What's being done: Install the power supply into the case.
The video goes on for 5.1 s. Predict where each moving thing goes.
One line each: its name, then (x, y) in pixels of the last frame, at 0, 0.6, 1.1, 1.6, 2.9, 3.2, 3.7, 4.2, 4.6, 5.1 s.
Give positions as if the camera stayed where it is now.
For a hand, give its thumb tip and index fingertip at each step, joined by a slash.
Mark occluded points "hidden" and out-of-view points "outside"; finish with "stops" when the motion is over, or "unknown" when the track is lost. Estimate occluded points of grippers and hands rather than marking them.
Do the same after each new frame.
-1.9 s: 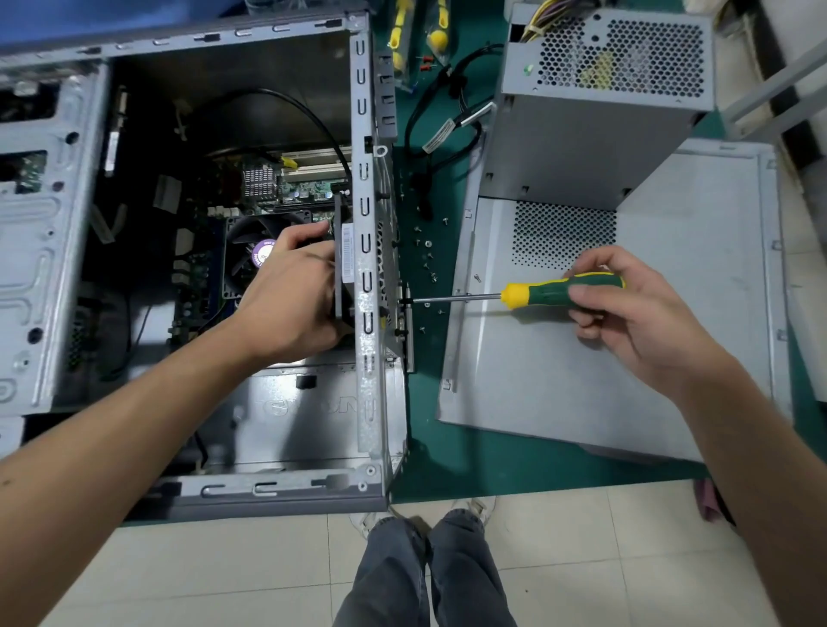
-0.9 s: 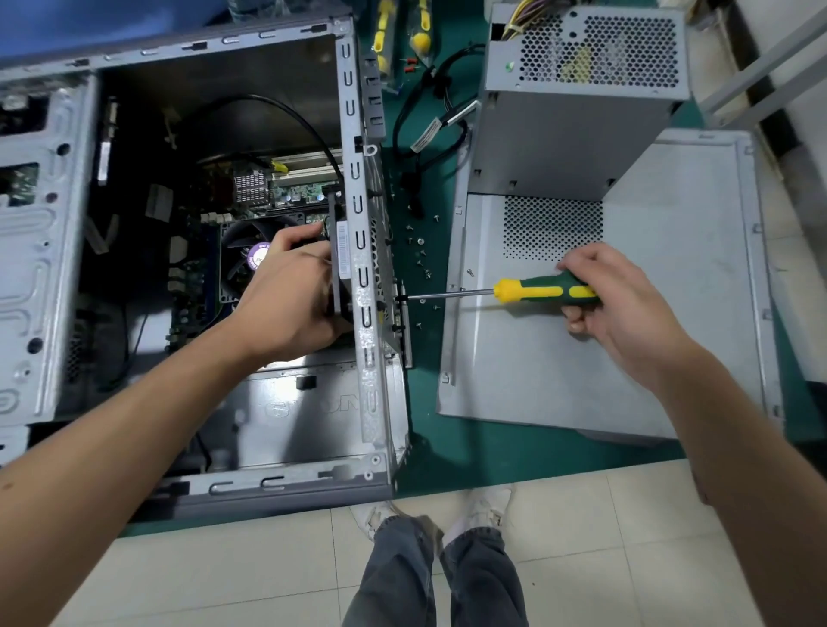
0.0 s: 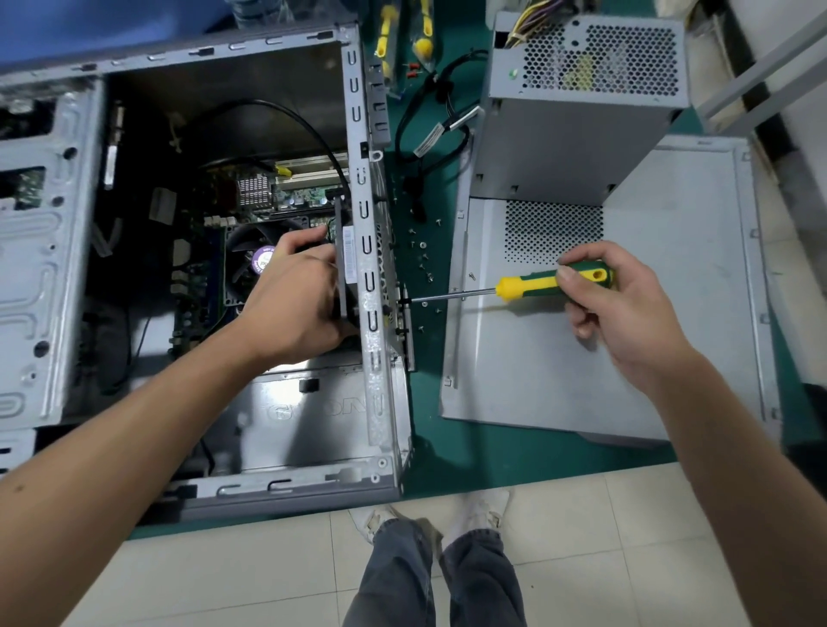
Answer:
yellow and green screwdriver: (512, 288) (513, 295) (511, 292) (511, 293) (515, 288) (545, 254) (485, 238) (487, 244) (512, 254) (453, 304)
left hand: (354, 324)/(360, 320) (361, 318)/(367, 314) (358, 322)/(361, 318) (363, 319)/(366, 316) (362, 323)/(358, 323) (373, 321)/(359, 322) (371, 326)/(361, 318) (378, 323)/(366, 312) stops
right hand: (560, 270)/(563, 268) (567, 263)/(567, 280) (557, 283)/(566, 270) (557, 274)/(562, 275) (557, 302)/(542, 332) (510, 320)/(520, 307) (473, 267)/(480, 279) (476, 263)/(490, 271) (471, 285)/(466, 281) (411, 323)/(413, 332)

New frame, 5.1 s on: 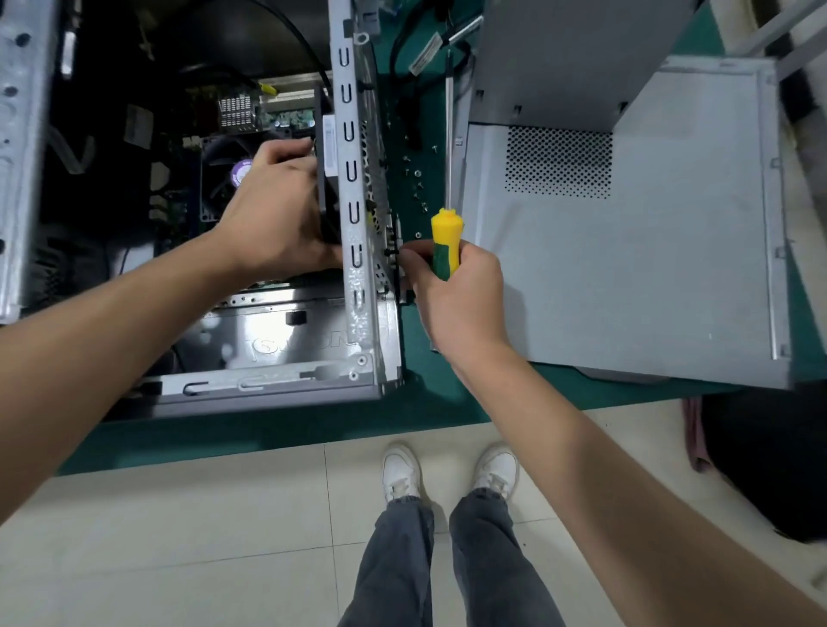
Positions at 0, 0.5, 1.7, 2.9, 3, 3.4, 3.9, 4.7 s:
yellow and green screwdriver: (447, 228) (437, 233) (491, 223) (517, 258) stops
right hand: (402, 248)/(404, 257) (395, 253)/(397, 259) (483, 271)/(490, 228) (545, 250)/(527, 248) stops

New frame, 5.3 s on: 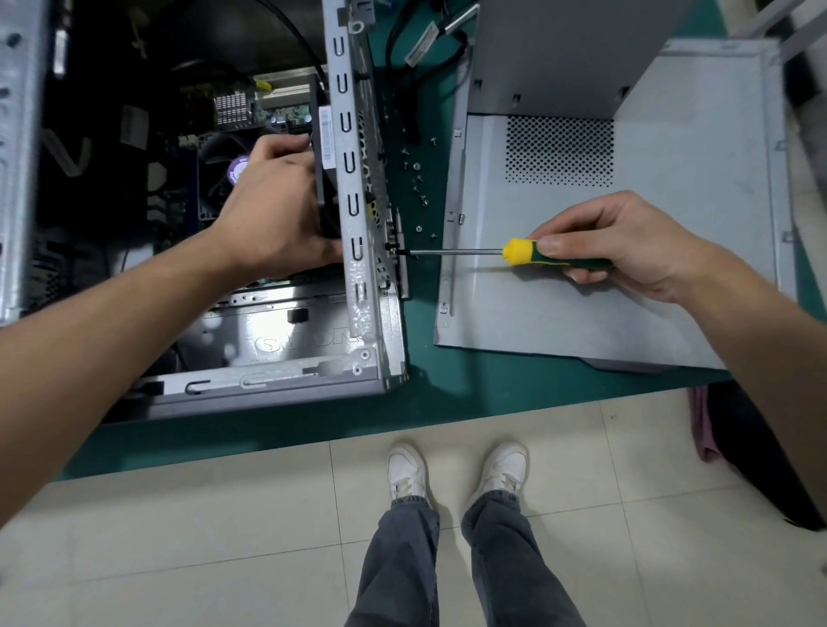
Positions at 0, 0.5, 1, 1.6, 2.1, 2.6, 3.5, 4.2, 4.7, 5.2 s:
yellow and green screwdriver: (518, 251) (520, 239) (519, 241) (518, 234) (518, 233) (518, 244) stops
right hand: (544, 248)/(527, 242) (567, 212)/(582, 200) (567, 209)/(571, 227) (578, 201)/(576, 208) (579, 198)/(579, 207) (573, 195)/(575, 231) (569, 214)/(571, 233) (567, 212)/(576, 232) (565, 207)/(560, 236) (571, 221)/(577, 219)

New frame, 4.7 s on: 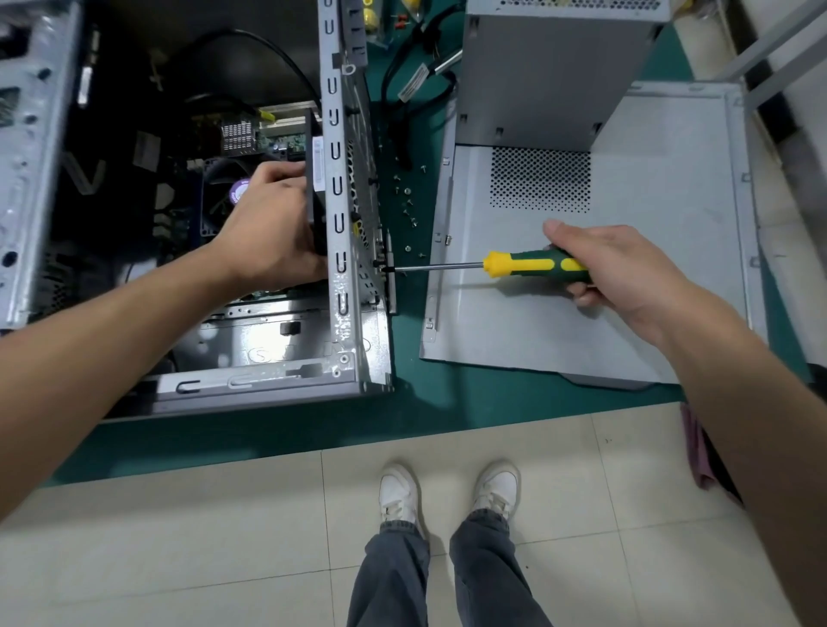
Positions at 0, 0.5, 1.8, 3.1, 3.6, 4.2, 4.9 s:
right hand: (543, 229)/(540, 256) (549, 242)/(554, 241) (546, 226)/(542, 256) (553, 226)/(552, 251) (555, 238)/(560, 239) (543, 223)/(539, 256) (545, 246)/(546, 250)

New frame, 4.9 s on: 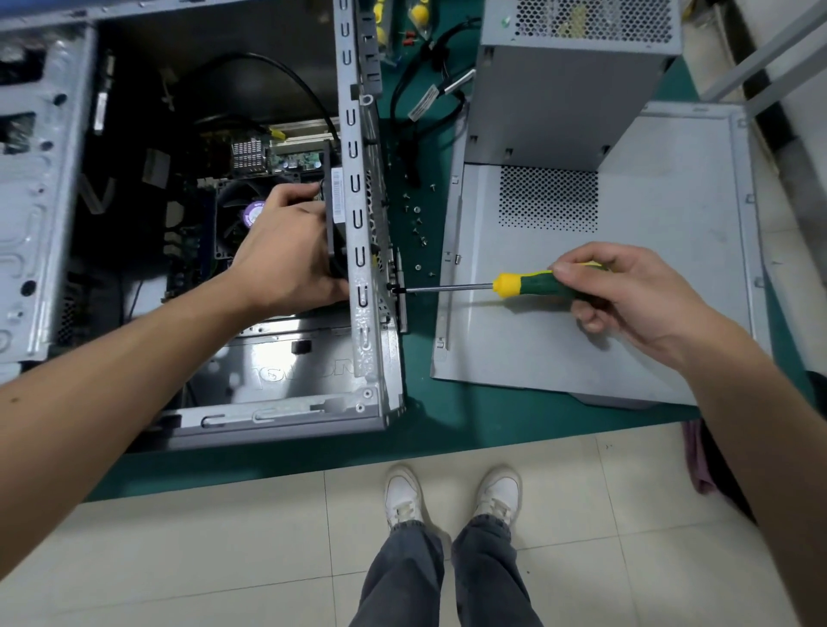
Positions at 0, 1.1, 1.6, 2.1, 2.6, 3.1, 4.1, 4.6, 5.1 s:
yellow and green screwdriver: (508, 284) (525, 283) (404, 23) (289, 72) (297, 82) (307, 94) (305, 95) (306, 97) (284, 3)
left hand: (373, 272)/(362, 268) (367, 283)/(361, 281) (344, 305)/(349, 275) (301, 329)/(341, 289) (147, 240)/(150, 149) (78, 177)/(43, 122) (82, 191)/(51, 135) (83, 191)/(52, 133) (88, 185)/(49, 126)
right hand: (555, 270)/(555, 273) (574, 265)/(563, 304) (372, 102)/(412, 128) (327, 96)/(331, 70) (324, 124)/(331, 82) (326, 128)/(336, 82) (323, 127)/(337, 86) (325, 131)/(338, 88) (267, 11)/(317, 36)

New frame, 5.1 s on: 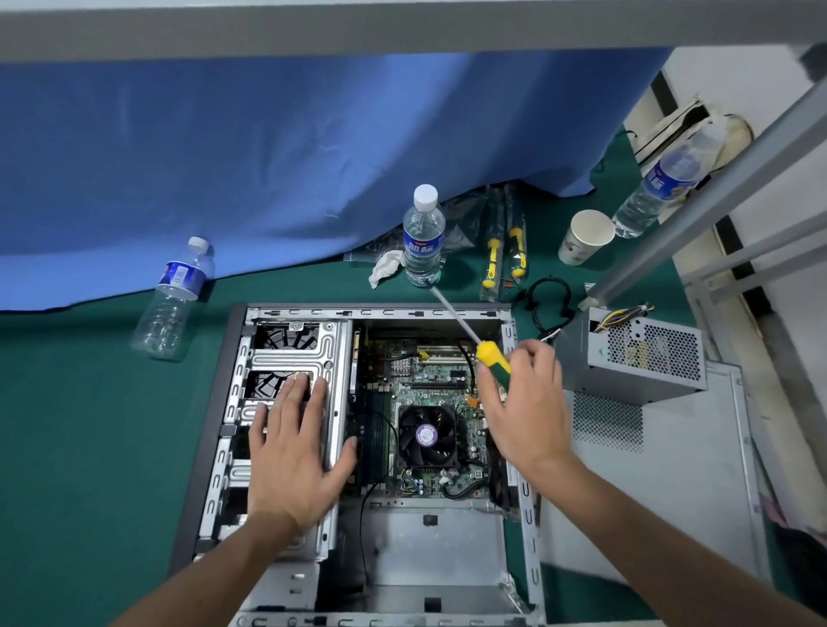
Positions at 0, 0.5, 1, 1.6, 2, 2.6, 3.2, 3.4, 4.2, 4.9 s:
yellow and green screwdriver: (488, 353) (468, 397) (566, 466) (536, 456) (567, 435) (455, 430) (483, 442) (516, 451) (512, 464) (503, 463)
small metal screw: hidden hidden hidden hidden hidden hidden (399, 434) (369, 415) (374, 434) (385, 452)
left hand: (349, 433)/(318, 380) (350, 437)/(318, 382) (347, 434)/(328, 378) (346, 434)/(329, 381) (346, 436)/(328, 383) (403, 469)/(411, 437) (394, 442)/(402, 430) (361, 427)/(369, 410) (367, 443)/(375, 437) (383, 454)/(385, 458)
right hand: (484, 364)/(501, 367) (431, 405)/(441, 407) (550, 482)/(549, 489) (524, 464)/(528, 473) (534, 432)/(537, 442) (419, 433)/(418, 458) (440, 444)/(487, 480) (479, 447)/(534, 476) (506, 469)/(529, 469) (529, 488)/(521, 469)

